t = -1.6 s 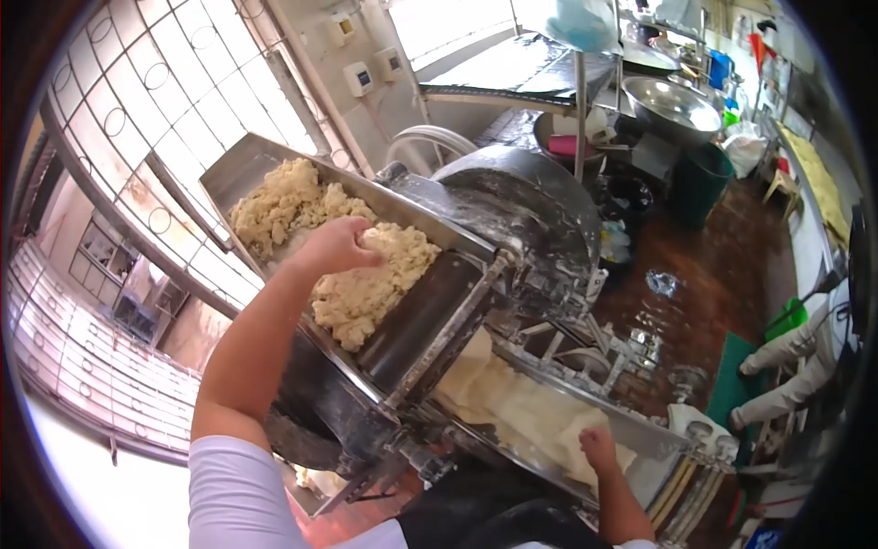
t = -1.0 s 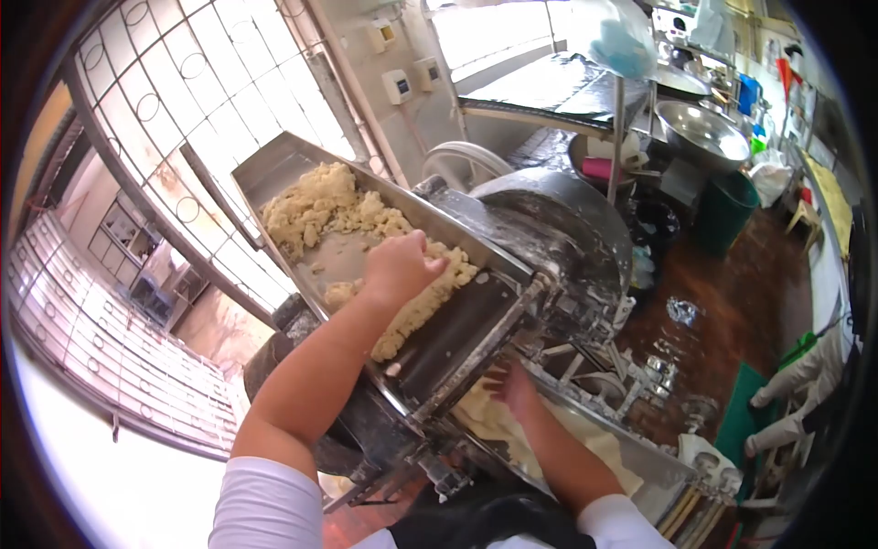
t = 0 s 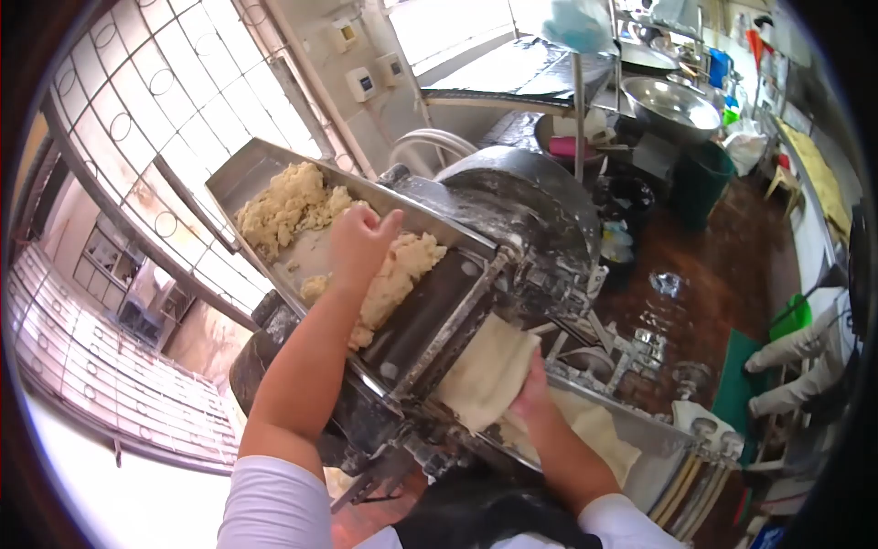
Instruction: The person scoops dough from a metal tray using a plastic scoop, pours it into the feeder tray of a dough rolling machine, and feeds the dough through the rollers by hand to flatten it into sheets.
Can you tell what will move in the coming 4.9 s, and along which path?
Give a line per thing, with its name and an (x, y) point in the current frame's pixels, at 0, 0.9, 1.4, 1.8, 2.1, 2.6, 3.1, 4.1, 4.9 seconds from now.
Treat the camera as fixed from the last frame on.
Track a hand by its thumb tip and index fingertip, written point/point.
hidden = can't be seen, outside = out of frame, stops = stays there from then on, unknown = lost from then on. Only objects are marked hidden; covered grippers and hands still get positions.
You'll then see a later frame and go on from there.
crumbly dough pile: (368, 261) (360, 250) (362, 252) (358, 250) (360, 244) (357, 250) (345, 251) (342, 235) (332, 221)
flattened dough sheet: (490, 371) (510, 391) (544, 414) (535, 418) stops
left hand: (397, 215)/(374, 229) (423, 244)/(410, 247) (412, 248)/(407, 258) (421, 244)/(410, 256) (417, 242)/(407, 250) (395, 227)/(393, 245) (363, 246)/(350, 264) (423, 244)/(413, 256) (427, 244)/(415, 275)
right hand: (538, 342)/(499, 335) (560, 419)/(559, 419) (632, 451)/(631, 453) (624, 444)/(626, 447) (623, 444)/(625, 447) (644, 482)/(641, 486) (633, 478)/(629, 490) stops

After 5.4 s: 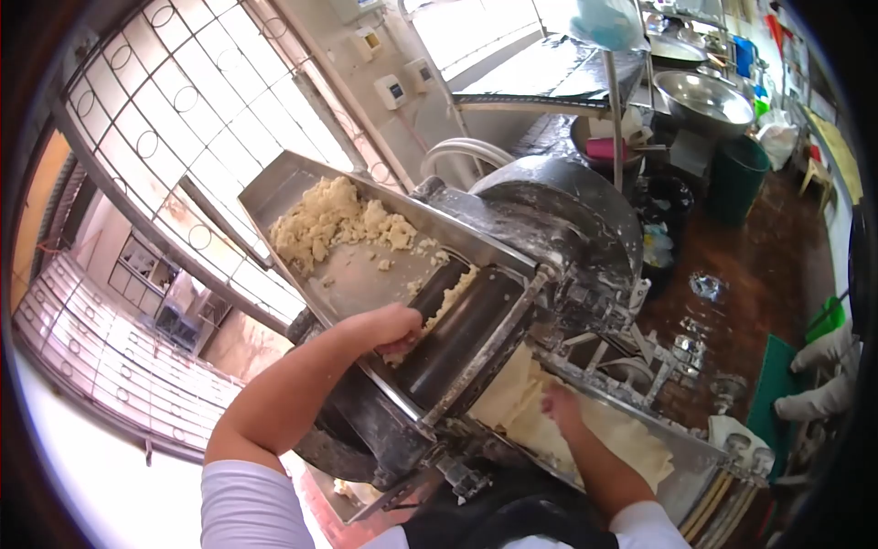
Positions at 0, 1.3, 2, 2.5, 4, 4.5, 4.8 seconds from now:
crumbly dough pile: (336, 226) (336, 223) (336, 223) (336, 223) (317, 224) (361, 216) (359, 233)
flattened dough sheet: (556, 425) (560, 425) (568, 428) (581, 430) stops
left hand: (413, 328)/(412, 341) (397, 257)/(384, 267) (387, 250)/(375, 260) (382, 251)/(372, 263) (379, 223)/(351, 208) (310, 190)/(302, 201) (318, 195)/(310, 208)
right hand: (551, 380)/(543, 386) (594, 423)/(592, 425) (607, 424)/(609, 421) (505, 382)/(507, 391) (634, 455)/(653, 449) (646, 487)/(644, 498) (633, 486)/(633, 493)

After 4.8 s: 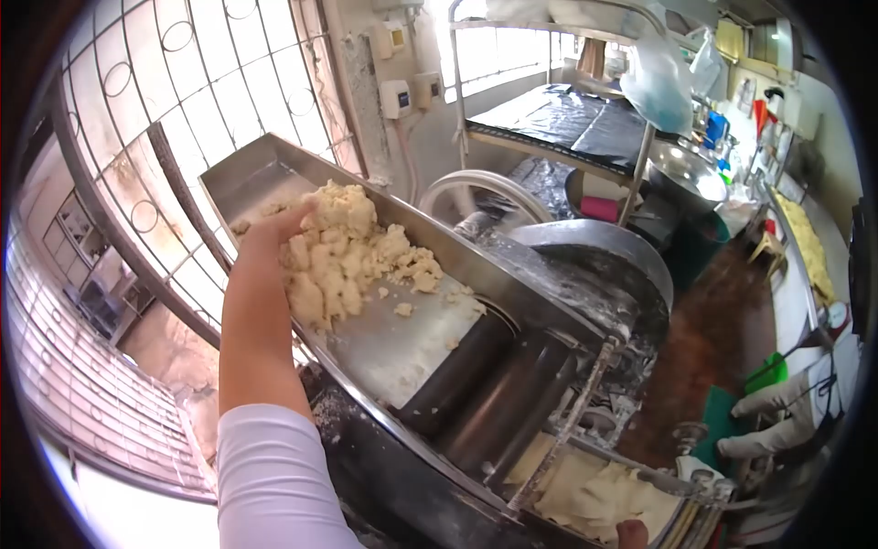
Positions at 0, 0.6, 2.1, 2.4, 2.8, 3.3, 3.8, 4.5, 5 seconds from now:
crumbly dough pile: (343, 254) (365, 262) (365, 294) (362, 289) (358, 288) (354, 286) (375, 306) (418, 328) (409, 330)
flattened dough sheet: hidden hidden hidden hidden hidden hidden (541, 453) (574, 464) (565, 473)
left hand: (319, 200)/(297, 213) (359, 200)/(345, 201) (533, 338)/(520, 290) (532, 323)/(480, 278) unknown
right hand: (626, 521)/(623, 527) (617, 527)/(618, 525) (587, 475)/(585, 476) (539, 423)/(517, 433) (527, 371)/(493, 366) (510, 367)/(481, 362) (550, 425)/(542, 419) (608, 470)/(598, 462) (614, 496)/(612, 493)

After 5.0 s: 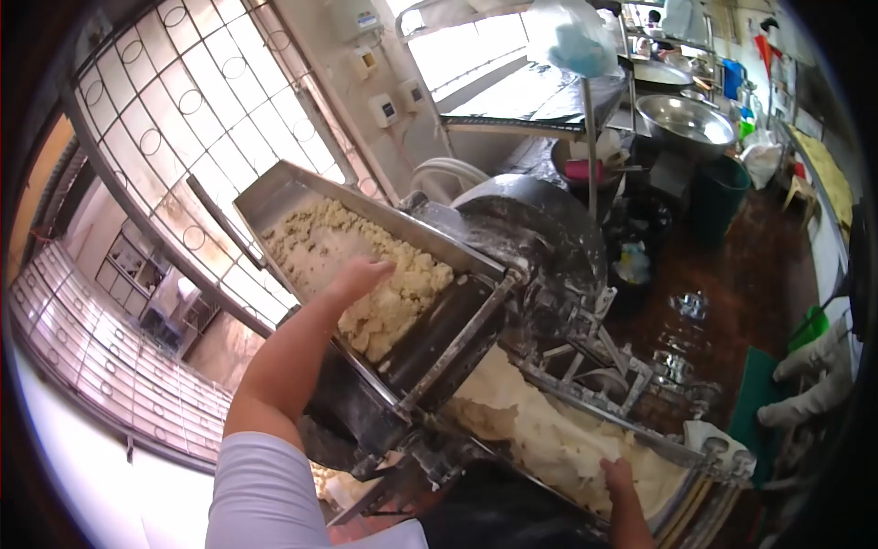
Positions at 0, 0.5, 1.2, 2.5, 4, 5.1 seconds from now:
crumbly dough pile: (384, 291) (384, 290) (368, 278) (390, 287) (384, 273) (384, 301)
flattened dough sheet: (546, 428) (555, 437) (568, 423) (503, 391) (546, 433) (567, 427)
left hand: (392, 264)/(380, 273) (437, 284)/(417, 288) (441, 268)/(427, 280) (398, 246)/(391, 260) (431, 266)/(420, 278) (367, 271)/(355, 272)
right hand: (603, 459)/(604, 457) (627, 451)/(633, 450) (483, 351)/(466, 360) (525, 391)/(524, 382) (634, 443)/(636, 440) (482, 316)/(452, 312)

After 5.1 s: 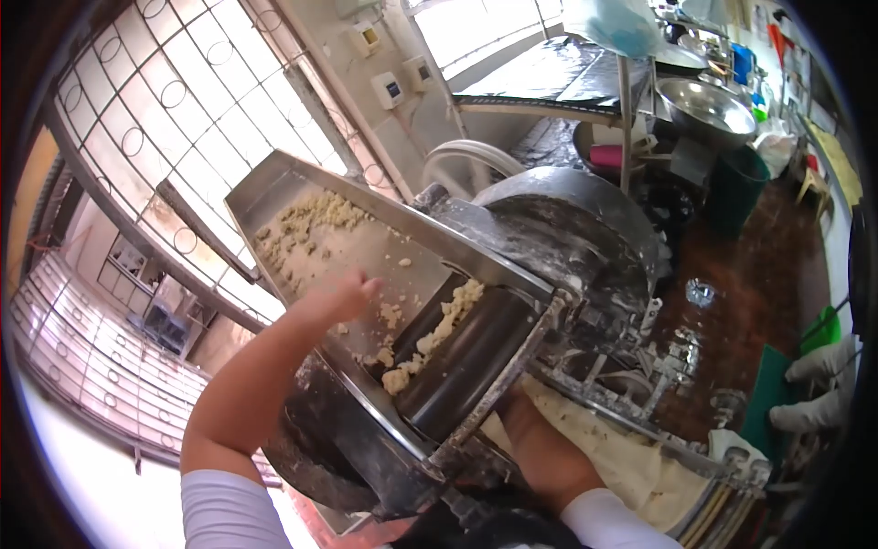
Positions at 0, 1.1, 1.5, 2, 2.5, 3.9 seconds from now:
crumbly dough pile: (398, 309) (309, 229) (309, 229) (309, 229) (309, 229) hidden
flattened dough sheet: (604, 453) (551, 431) (564, 441) (585, 455) (584, 455) hidden
left hand: (378, 285)/(365, 285) (229, 363)/(232, 360) (224, 412)/(225, 410) (396, 548)/(399, 547) (394, 524)/(395, 523) outside
right hand: (513, 330)/(478, 325) (606, 410)/(566, 408) (583, 439)/(585, 436) (644, 459)/(641, 467) (636, 459)/(640, 471) (384, 495)/(391, 485)

